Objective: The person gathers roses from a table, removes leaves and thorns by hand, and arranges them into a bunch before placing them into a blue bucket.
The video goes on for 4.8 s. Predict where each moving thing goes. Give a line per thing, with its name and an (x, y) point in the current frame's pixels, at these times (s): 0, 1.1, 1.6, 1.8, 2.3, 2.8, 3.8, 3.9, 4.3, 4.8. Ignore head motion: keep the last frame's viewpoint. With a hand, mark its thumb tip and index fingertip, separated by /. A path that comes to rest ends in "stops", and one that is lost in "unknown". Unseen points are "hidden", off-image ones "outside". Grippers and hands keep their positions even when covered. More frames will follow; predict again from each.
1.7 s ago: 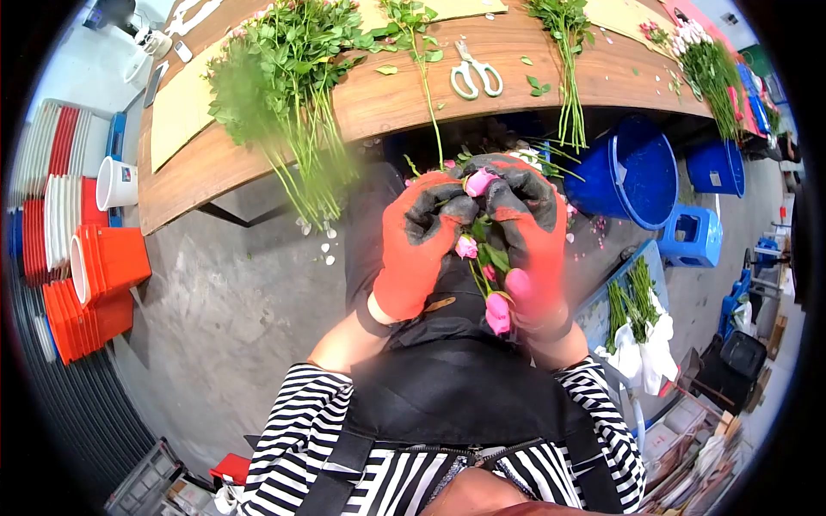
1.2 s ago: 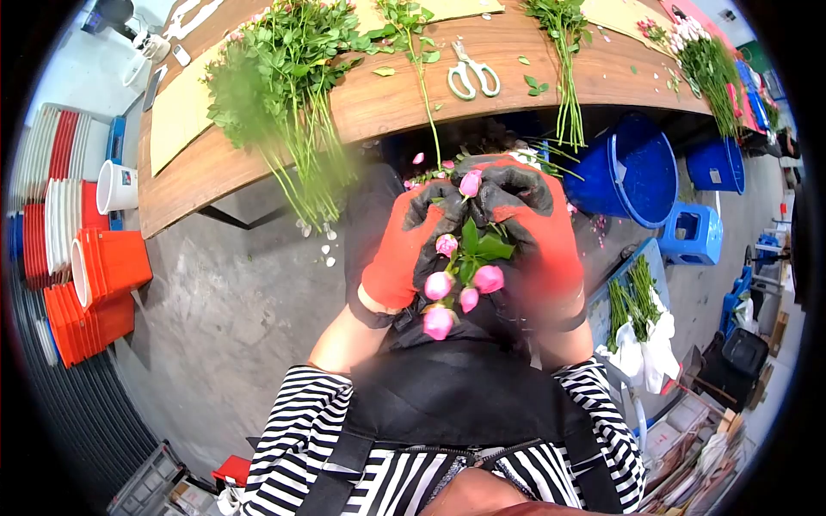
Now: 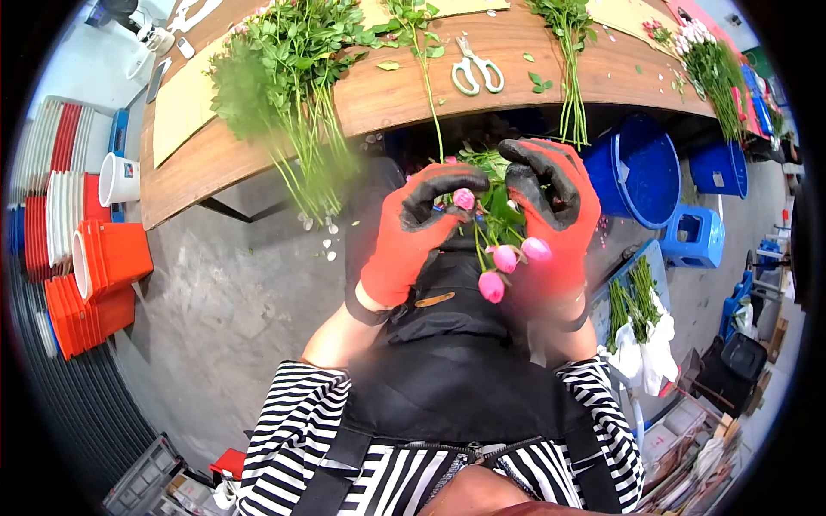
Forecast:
spray rose stem with deep pink buds: (494, 222) (472, 242) (464, 242) (468, 244) (471, 247) (483, 250) (455, 226) (416, 208) (332, 114) (582, 49)
left hand: (459, 220)/(477, 185) (458, 206)/(449, 174) (456, 198)/(452, 172) (458, 209)/(455, 184) (461, 215)/(463, 192) (469, 247)/(487, 219) (388, 142)/(417, 150) (357, 137)/(393, 135) (294, 92)/(304, 73) (437, 144)/(447, 143)
right hand: (512, 187)/(517, 143) (477, 206)/(486, 169) (489, 209)/(489, 140) (482, 208)/(479, 165) (502, 192)/(501, 158) (519, 222)/(507, 199) (484, 186)/(470, 138) (456, 226)/(449, 154) (502, 223)/(497, 193) (584, 129)/(608, 117)

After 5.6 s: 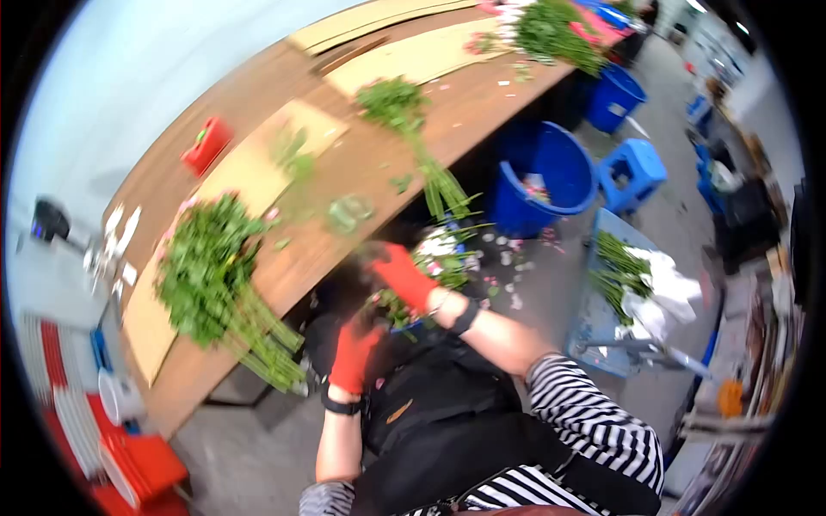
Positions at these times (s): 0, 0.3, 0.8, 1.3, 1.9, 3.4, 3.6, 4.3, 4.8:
spray rose stem with light pink blooms: (305, 193) (303, 257) (287, 309) (281, 342) (260, 345) (233, 377) (241, 350) (220, 373) (196, 391)
left hand: (383, 327)/(384, 311) (311, 318)/(312, 307) (283, 324)/(276, 304) (282, 338)/(276, 318) (264, 333)/(252, 322) (326, 342)/(304, 328) (291, 341)/(271, 333) (315, 358)/(292, 335) (253, 350)/(236, 318)
right hand: (363, 260)/(357, 254) (391, 290)/(389, 276) (423, 331)/(409, 313) (407, 302)/(390, 290) (377, 337)/(365, 312) (331, 323)/(317, 304) (375, 280)/(369, 263) (321, 320)/(307, 285) (303, 329)/(270, 306)

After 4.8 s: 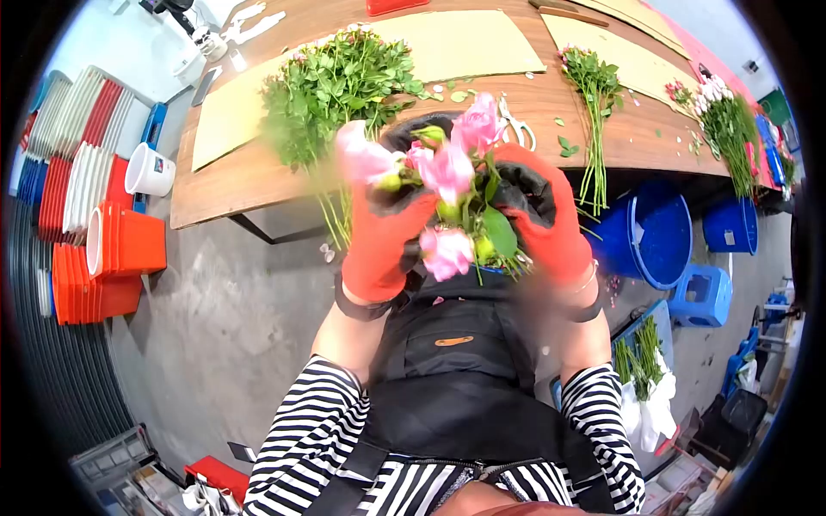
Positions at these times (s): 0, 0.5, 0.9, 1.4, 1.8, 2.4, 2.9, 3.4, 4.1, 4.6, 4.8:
spray rose stem with light pink blooms: (458, 193) (465, 257) (481, 275) (479, 275) (480, 282) (484, 286) (486, 288) (488, 291) (472, 282) (470, 278) (478, 279)
left hand: (429, 193)/(423, 148) (469, 254)/(467, 217) (489, 262)/(485, 228) (483, 257)/(483, 232) (486, 259)/(492, 244) (484, 267)/(490, 242) (484, 271)/(493, 244) (487, 277)/(502, 253) (473, 258)/(478, 239) (484, 263)/(487, 235) (492, 274)/(486, 238)
right hand: (494, 209)/(489, 165) (495, 260)/(497, 217) (503, 256)/(517, 230) (501, 264)/(515, 218) (524, 237)/(523, 218) (509, 268)/(521, 236) (520, 268)/(515, 237) (538, 243)/(543, 204) (527, 238)/(523, 212) (499, 252)/(511, 189) (491, 263)/(490, 224)

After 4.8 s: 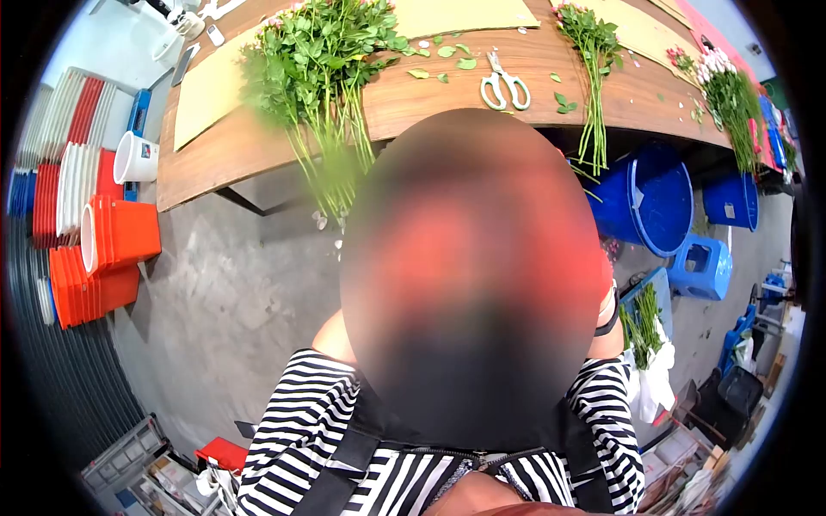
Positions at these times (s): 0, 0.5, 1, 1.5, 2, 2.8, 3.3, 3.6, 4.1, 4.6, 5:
spray rose stem with light pink blooms: (466, 242) (485, 243) (466, 248) (477, 221) (482, 232) (491, 231) (492, 236) (498, 240) (497, 266) (481, 252) (485, 251)
left hand: (483, 236)/(476, 195) (478, 204)/(486, 185) (471, 177)/(458, 136) (436, 169)/(448, 134) (469, 210)/(469, 177) (467, 209)/(458, 178) (463, 206)/(459, 181) (474, 219)/(481, 197) (481, 242)/(486, 217) (458, 232)/(464, 204) (475, 223)/(476, 197)
right hand: (479, 223)/(477, 176) (533, 187)/(519, 153) (510, 212)/(504, 158) (501, 221)/(493, 181) (506, 218)/(500, 171) (519, 201)/(532, 170) (493, 218)/(500, 165) (512, 202)/(501, 168) (518, 240)/(504, 202) (518, 212)/(512, 166) (505, 224)/(511, 177)

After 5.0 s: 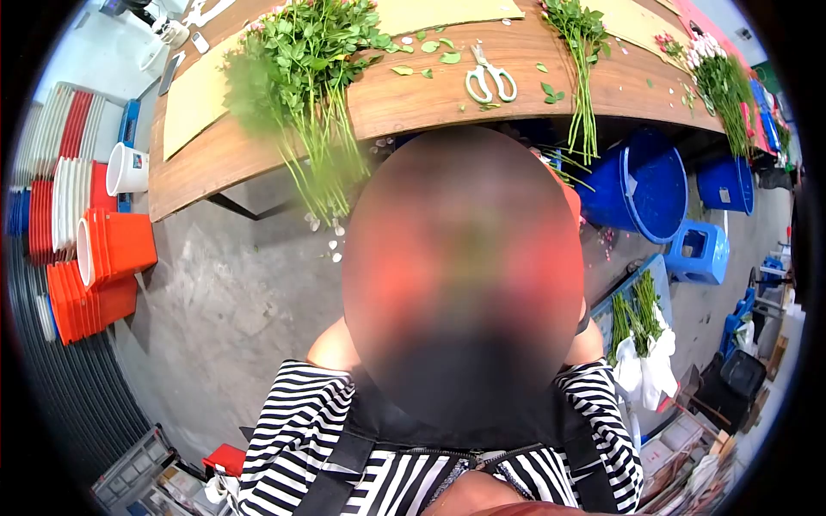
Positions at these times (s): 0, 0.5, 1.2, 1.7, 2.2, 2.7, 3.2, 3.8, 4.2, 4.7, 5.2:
spray rose stem with light pink blooms: (471, 247) (476, 246) (473, 240) (461, 236) (493, 209) (477, 249) (458, 268) (455, 267) (436, 287) (444, 271) (454, 268)
left hand: (458, 219)/(459, 193) (453, 215)/(466, 186) (448, 214)/(446, 189) (447, 211)/(452, 184) (448, 214)/(462, 175) (446, 223)/(454, 188) (448, 220)/(446, 190) (452, 221)/(459, 195) (459, 251)/(472, 225) (448, 221)/(457, 202) (451, 215)/(457, 199)
right hand: (489, 219)/(493, 170) (488, 218)/(483, 178) (477, 210)/(489, 176) (482, 231)/(464, 186) (497, 190)/(478, 164) (495, 197)/(497, 151) (477, 223)/(481, 182) (497, 184)/(492, 155) (511, 249)/(495, 210) (508, 207)/(494, 169) (477, 223)/(484, 184)

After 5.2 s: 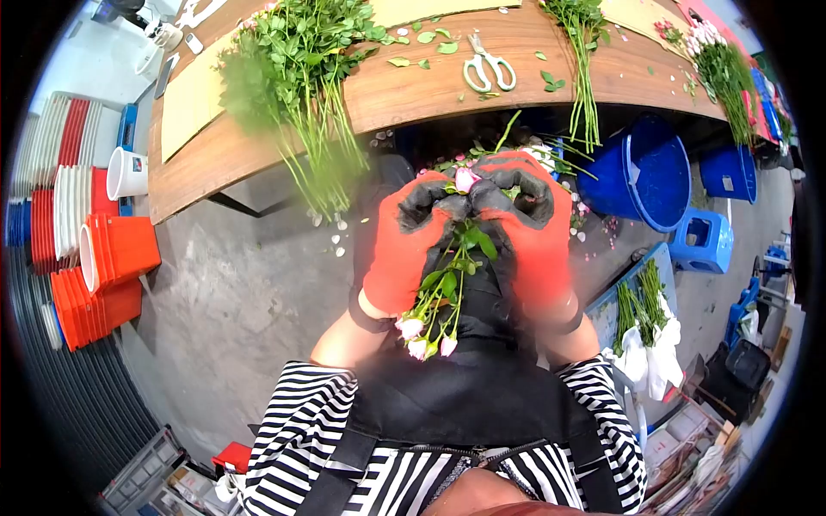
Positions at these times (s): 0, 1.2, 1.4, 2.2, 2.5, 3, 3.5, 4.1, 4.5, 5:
spray rose stem with light pink blooms: (454, 262) (464, 199) (503, 158) (476, 215) (462, 211) (475, 237) (472, 244) (472, 253) (484, 269) (471, 258)
left hand: (450, 207)/(456, 191) (438, 188)/(441, 152) (426, 195)/(424, 155) (461, 212)/(470, 174) (449, 201)/(454, 167) (463, 199)/(454, 169) (463, 200)/(462, 177) (463, 220)/(475, 186) (483, 238)/(489, 214) (445, 212)/(457, 189)
right hand: (477, 215)/(483, 175) (485, 187)/(492, 155) (529, 156)/(543, 127) (478, 231)/(492, 201) (481, 246)/(484, 218) (483, 204)/(501, 160) (508, 168)/(506, 133) (502, 191)/(489, 158) (521, 238)/(515, 176) (510, 215)/(499, 164)

